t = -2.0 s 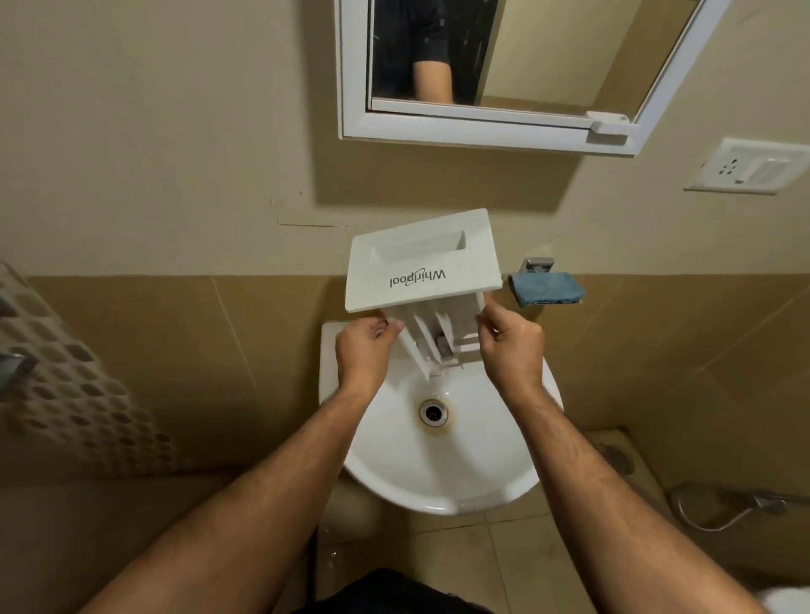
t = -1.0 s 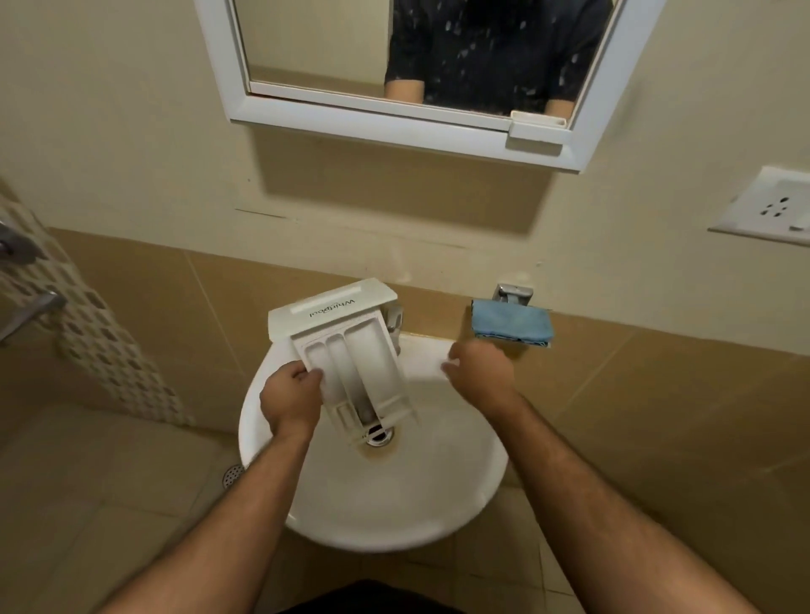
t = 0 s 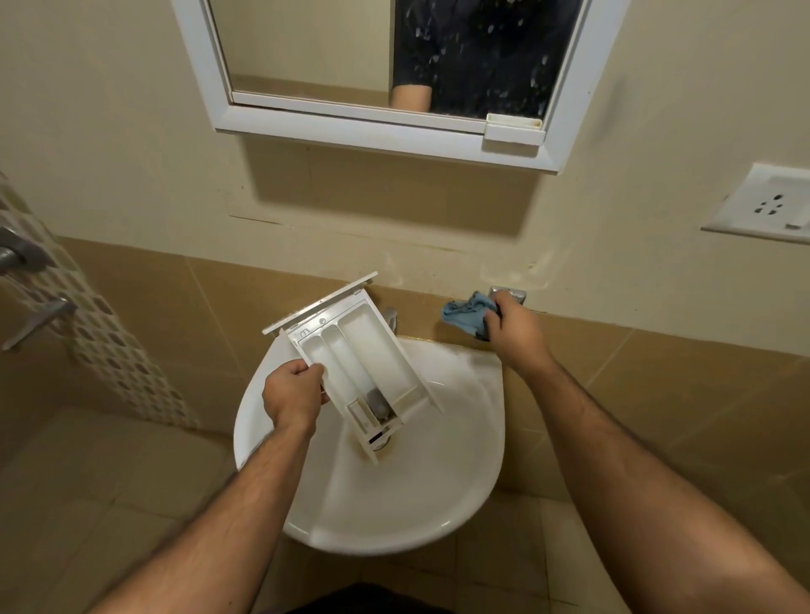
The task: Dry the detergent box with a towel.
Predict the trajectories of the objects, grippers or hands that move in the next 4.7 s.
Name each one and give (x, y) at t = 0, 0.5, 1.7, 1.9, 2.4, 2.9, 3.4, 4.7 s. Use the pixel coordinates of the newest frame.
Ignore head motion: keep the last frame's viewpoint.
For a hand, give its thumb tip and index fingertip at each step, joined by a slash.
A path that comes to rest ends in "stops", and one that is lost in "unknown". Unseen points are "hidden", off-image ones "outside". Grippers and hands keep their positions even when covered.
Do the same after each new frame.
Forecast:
white detergent drawer: (357, 363) (301, 378) outside outside hidden hidden hidden hidden
blue towel: (471, 315) (413, 337) outside outside hidden hidden hidden hidden
left hand: (317, 370)/(319, 382) (261, 396)/(258, 408) outside unknown
right hand: (491, 308)/(489, 312) (423, 313)/(411, 309) outside outside unknown

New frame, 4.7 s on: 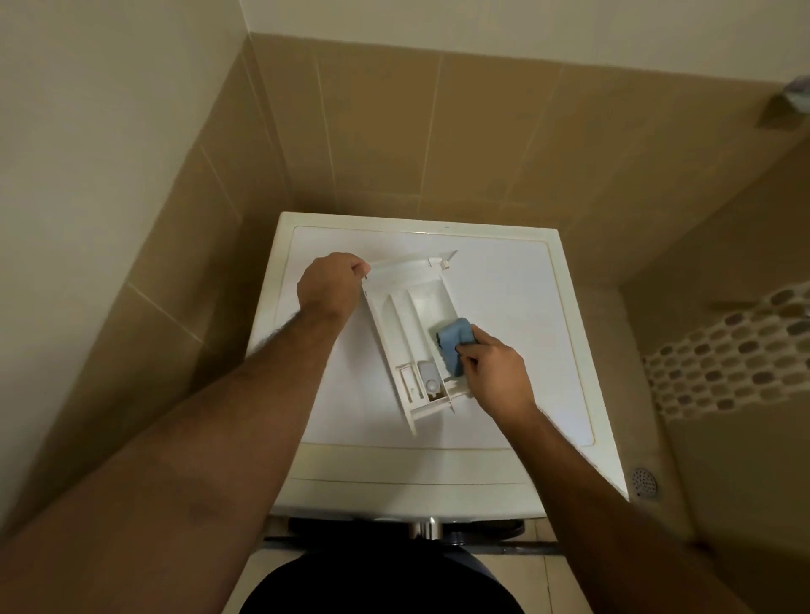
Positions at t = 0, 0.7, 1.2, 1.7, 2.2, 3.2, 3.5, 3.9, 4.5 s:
blue towel: (456, 344) (440, 321) (473, 359) (422, 297) (422, 302) (424, 305) (428, 328) (449, 366) (436, 384)
left hand: (363, 263)/(353, 261) (392, 321)/(398, 255) (386, 327)/(396, 254) (372, 300)/(395, 257) (386, 331)/(397, 263) (390, 344)/(396, 262) stops
right hand: (466, 356)/(457, 367) (458, 332)/(450, 312) (496, 363)/(487, 344) (443, 323)/(431, 319) (426, 317)/(418, 309) (426, 327)/(421, 316) (432, 338)/(431, 335) (459, 358)/(442, 356) (456, 393)/(450, 393)

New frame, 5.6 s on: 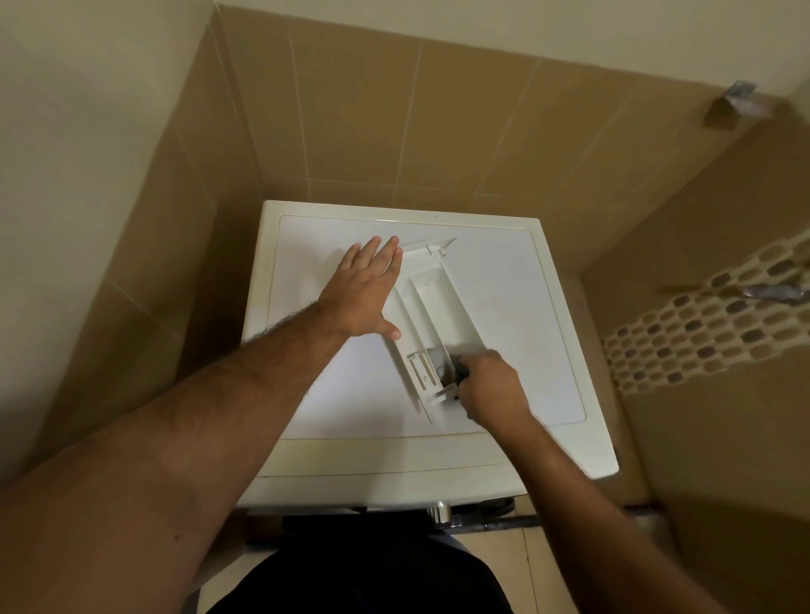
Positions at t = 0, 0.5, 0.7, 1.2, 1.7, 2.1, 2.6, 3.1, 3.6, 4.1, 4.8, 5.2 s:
blue towel: (459, 373) (450, 262) (437, 272) (387, 250) (378, 252) (451, 248) (434, 252) (402, 257) (385, 268) (385, 284) (414, 318) (414, 294)
left hand: (401, 333)/(399, 246) (399, 321)/(399, 243) (369, 256)/(365, 227) (349, 258)/(338, 272) (350, 257)/(332, 278) (350, 258)/(335, 268) (346, 260)/(350, 259) (350, 257)/(353, 259) (351, 257)/(354, 261) (352, 256)/(355, 259) (352, 262)/(352, 261) (358, 258)/(356, 259)
right hand: (476, 384)/(458, 382) (469, 262)/(462, 254) (454, 263)/(447, 260) (391, 266)/(376, 263) (384, 267)/(373, 255) (463, 247)/(461, 240) (442, 253)/(441, 259) (404, 268)/(398, 269) (395, 271)/(387, 267) (390, 293)/(382, 298) (414, 319)/(410, 315) (423, 309)/(417, 309)

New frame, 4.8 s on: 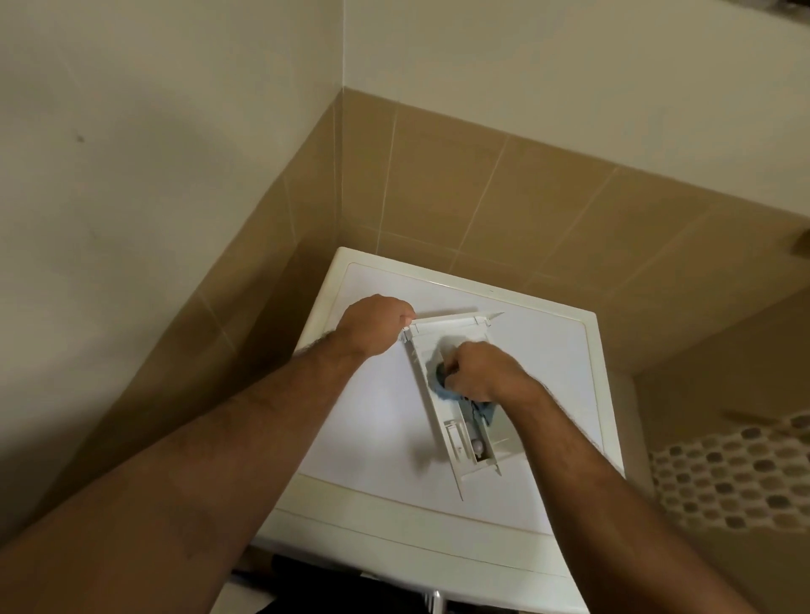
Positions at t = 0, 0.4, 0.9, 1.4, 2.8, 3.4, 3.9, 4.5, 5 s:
blue towel: (451, 386) (455, 363) (446, 369) (457, 381) (469, 420) (446, 489) (447, 345) (417, 346) (417, 387)
left hand: (403, 319)/(404, 318) (410, 316)/(408, 316) (410, 315)/(408, 316) (409, 314)/(406, 318) (410, 313)/(407, 314) (409, 317)/(404, 319) (399, 319)/(403, 322) (413, 324)/(394, 336) (412, 324)/(401, 334)
right hand: (451, 387)/(448, 382) (462, 379)/(455, 378) (449, 367)/(450, 373) (464, 411)/(462, 392) (470, 426)/(471, 415) (449, 508)/(448, 490) (463, 345)/(456, 331) (426, 361)/(420, 357) (428, 399)/(416, 397)

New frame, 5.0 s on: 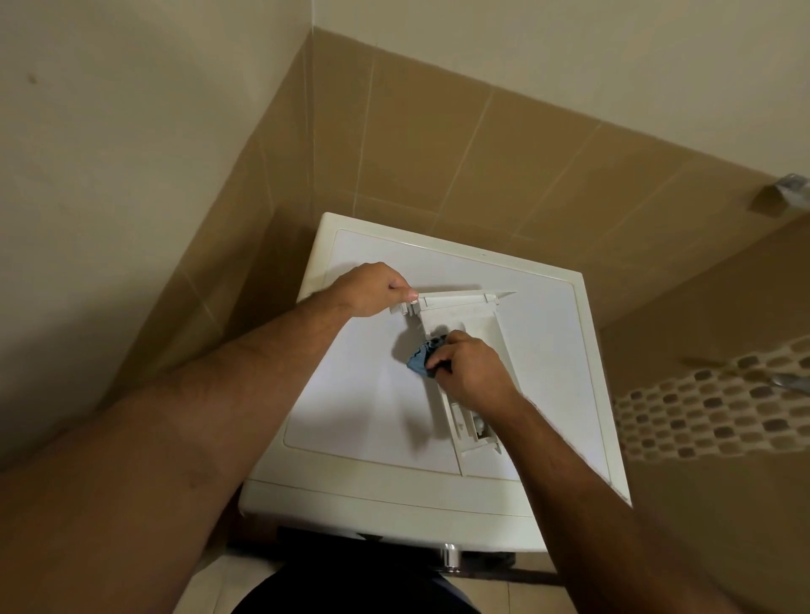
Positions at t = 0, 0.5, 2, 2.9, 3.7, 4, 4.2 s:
white detergent drawer: (467, 370) (469, 370) (477, 371) (478, 375) (488, 364) (492, 355) (487, 333)
blue towel: (425, 357) (442, 431) (471, 416) (456, 412) (479, 417) (494, 416) (532, 389)
left hand: (416, 293)/(403, 304) (413, 292)/(406, 300) (421, 284)/(411, 292) (427, 285)/(414, 293) (431, 286)/(416, 295) (429, 287)/(416, 299) (433, 274)/(429, 274)
right hand: (438, 368)/(425, 366) (455, 446)/(440, 443) (461, 405)/(463, 411) (462, 430)/(460, 405) (463, 445)/(490, 410) (500, 445)/(499, 416) (524, 419)/(521, 391)

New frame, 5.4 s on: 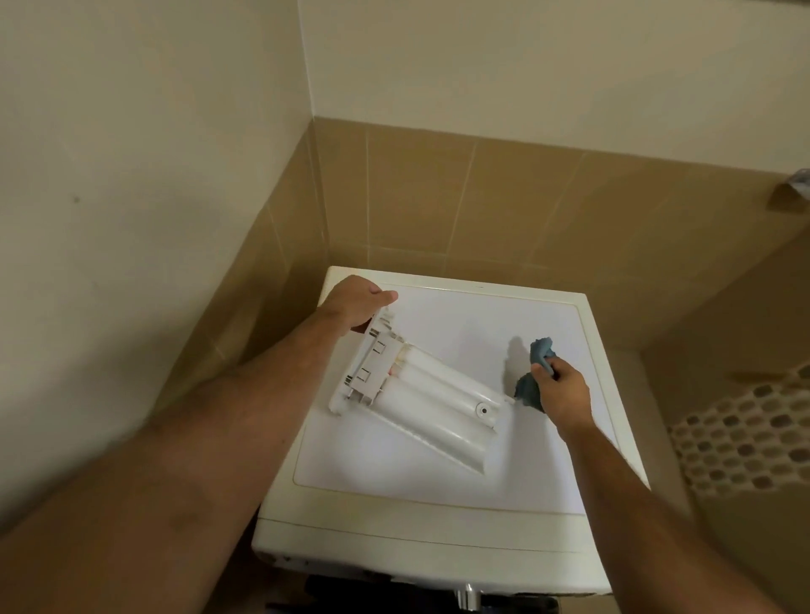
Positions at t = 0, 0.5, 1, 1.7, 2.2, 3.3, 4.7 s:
white detergent drawer: (420, 394) (417, 401) (410, 400) (404, 399) (410, 403) (411, 400) (417, 395)
blue towel: (535, 373) (483, 371) (416, 373) (415, 381) (480, 402) (413, 391) (420, 383)
left hand: (393, 295)/(369, 307) (388, 314)/(381, 300) (380, 309)/(379, 298) (376, 306)/(376, 296) (376, 307)/(378, 297) stops
right hand: (537, 365)/(534, 365) (481, 346)/(492, 364) (421, 354)/(417, 368) (406, 357)/(409, 360) (479, 380)/(482, 402) (413, 390)/(409, 370) (428, 385)/(417, 368)

